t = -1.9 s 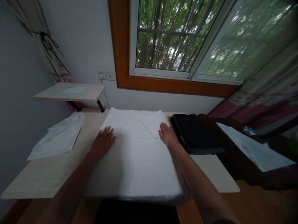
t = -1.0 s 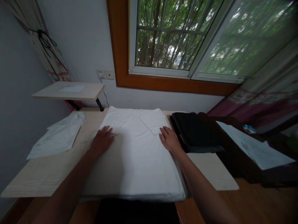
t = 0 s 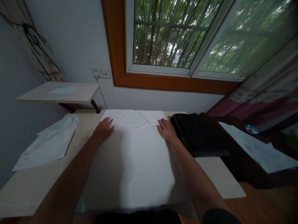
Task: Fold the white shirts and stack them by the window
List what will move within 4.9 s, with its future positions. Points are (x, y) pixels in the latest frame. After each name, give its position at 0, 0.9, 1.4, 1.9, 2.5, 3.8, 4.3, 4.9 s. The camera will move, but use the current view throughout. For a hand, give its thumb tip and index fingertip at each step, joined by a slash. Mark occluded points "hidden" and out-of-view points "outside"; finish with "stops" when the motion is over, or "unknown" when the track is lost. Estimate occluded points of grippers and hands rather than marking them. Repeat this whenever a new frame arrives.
left hand: (113, 127)/(112, 120) (107, 135)/(108, 127) (98, 146)/(99, 138) (129, 139)/(130, 130) (99, 145)/(100, 137) (121, 140)/(122, 132) (98, 145)/(101, 137) (98, 146)/(101, 138)
right hand: (159, 126)/(159, 121) (161, 130)/(162, 124) (167, 143)/(166, 136) (135, 135)/(138, 128) (167, 140)/(167, 133) (141, 141)/(142, 133) (169, 145)/(168, 138) (155, 139)/(156, 131)

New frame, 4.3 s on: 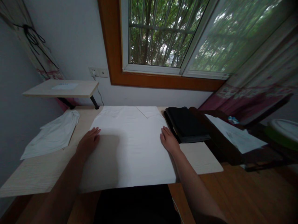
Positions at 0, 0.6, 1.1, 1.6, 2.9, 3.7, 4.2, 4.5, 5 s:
left hand: (99, 136)/(101, 130) (99, 137)/(101, 131) (99, 137)/(101, 131) (98, 137)/(100, 131) (153, 151)/(151, 140) (98, 150)/(96, 140) stops
right hand: (162, 134)/(161, 129) (150, 129)/(150, 123) (125, 131)/(127, 123) (113, 172)/(108, 159) (162, 132)/(159, 126) (162, 132)/(160, 127) (125, 132)/(126, 124) (123, 128)/(126, 121) (157, 125)/(161, 120)

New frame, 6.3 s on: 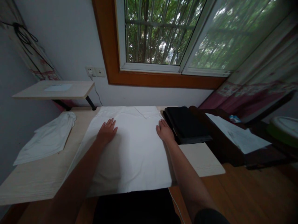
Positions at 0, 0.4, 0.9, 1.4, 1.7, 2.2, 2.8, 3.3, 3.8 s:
left hand: (116, 128)/(116, 122) (101, 142)/(101, 134) (99, 142)/(100, 134) (99, 143)/(99, 135) (103, 143)/(105, 135) (144, 152)/(146, 141) (107, 145)/(107, 136) (92, 145)/(94, 137) (90, 146)/(91, 141)
right hand: (158, 126)/(159, 121) (159, 129)/(158, 124) (115, 144)/(118, 133) (156, 138)/(157, 132) (162, 139)/(162, 132) (163, 139)/(162, 132) (163, 139)/(162, 132) (163, 139)/(163, 133) (164, 141)/(163, 135)

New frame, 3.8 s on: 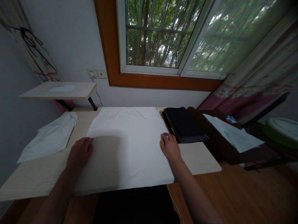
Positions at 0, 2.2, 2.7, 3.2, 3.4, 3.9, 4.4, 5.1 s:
left hand: (92, 145)/(93, 140) (90, 135)/(87, 130) (90, 133)/(89, 129) (81, 151)/(81, 146) (81, 151)/(80, 144) (93, 131)/(91, 127) (88, 142)/(85, 136) (95, 145)/(99, 137)
right hand: (163, 140)/(162, 135) (164, 134)/(164, 127) (165, 134)/(165, 127) (172, 150)/(169, 141) (171, 147)/(169, 138) (161, 128)/(162, 124) (163, 134)/(166, 130) (161, 133)/(163, 128)

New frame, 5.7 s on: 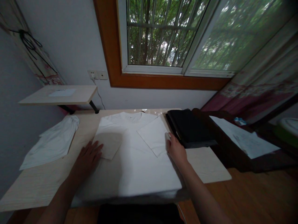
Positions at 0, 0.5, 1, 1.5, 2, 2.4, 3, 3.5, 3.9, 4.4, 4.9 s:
white T-shirt: (129, 157) (128, 159) (122, 158) (122, 158) (120, 158) (120, 158) (120, 158) (117, 158) (112, 159) stops
left hand: (98, 155)/(102, 146) (106, 138)/(110, 138) (112, 136)/(107, 128) (113, 139)/(107, 126) (112, 144)/(112, 129) (111, 145)/(112, 130) (111, 145)/(110, 131) (102, 142)/(98, 137) (92, 146)/(90, 141) (92, 149)/(91, 141) (91, 147)/(94, 138)
right hand: (170, 141)/(170, 134) (132, 128)/(130, 122) (129, 141)/(124, 140) (127, 135)/(122, 133) (116, 125)/(108, 125) (113, 125)/(109, 125) (118, 116)/(116, 116) (116, 112)/(112, 111) (106, 114)/(103, 111) (108, 125)/(103, 123) (111, 128)/(108, 124)

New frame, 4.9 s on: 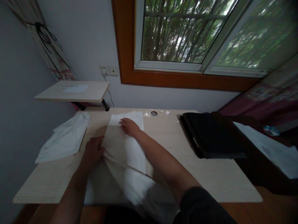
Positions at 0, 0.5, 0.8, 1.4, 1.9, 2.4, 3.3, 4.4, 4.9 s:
white T-shirt: (121, 162) (122, 161) (123, 163) (135, 155) (140, 157) (140, 157) (141, 152) (144, 158) (141, 159)
left hand: (102, 147)/(104, 137) (104, 146)/(103, 137) (104, 148)/(103, 138) (120, 132)/(120, 125) (124, 126)/(126, 123) (124, 140)/(129, 132) (126, 123)/(133, 118) (141, 151)/(139, 139) (126, 165)/(125, 151)
right hand: (121, 128)/(118, 123) (140, 139)/(141, 132) (140, 148)/(137, 148) (153, 130)/(151, 130) (154, 132)/(153, 129) (158, 148)/(155, 148) (158, 129)/(156, 129) (144, 177)/(142, 175) (164, 195)/(160, 175)

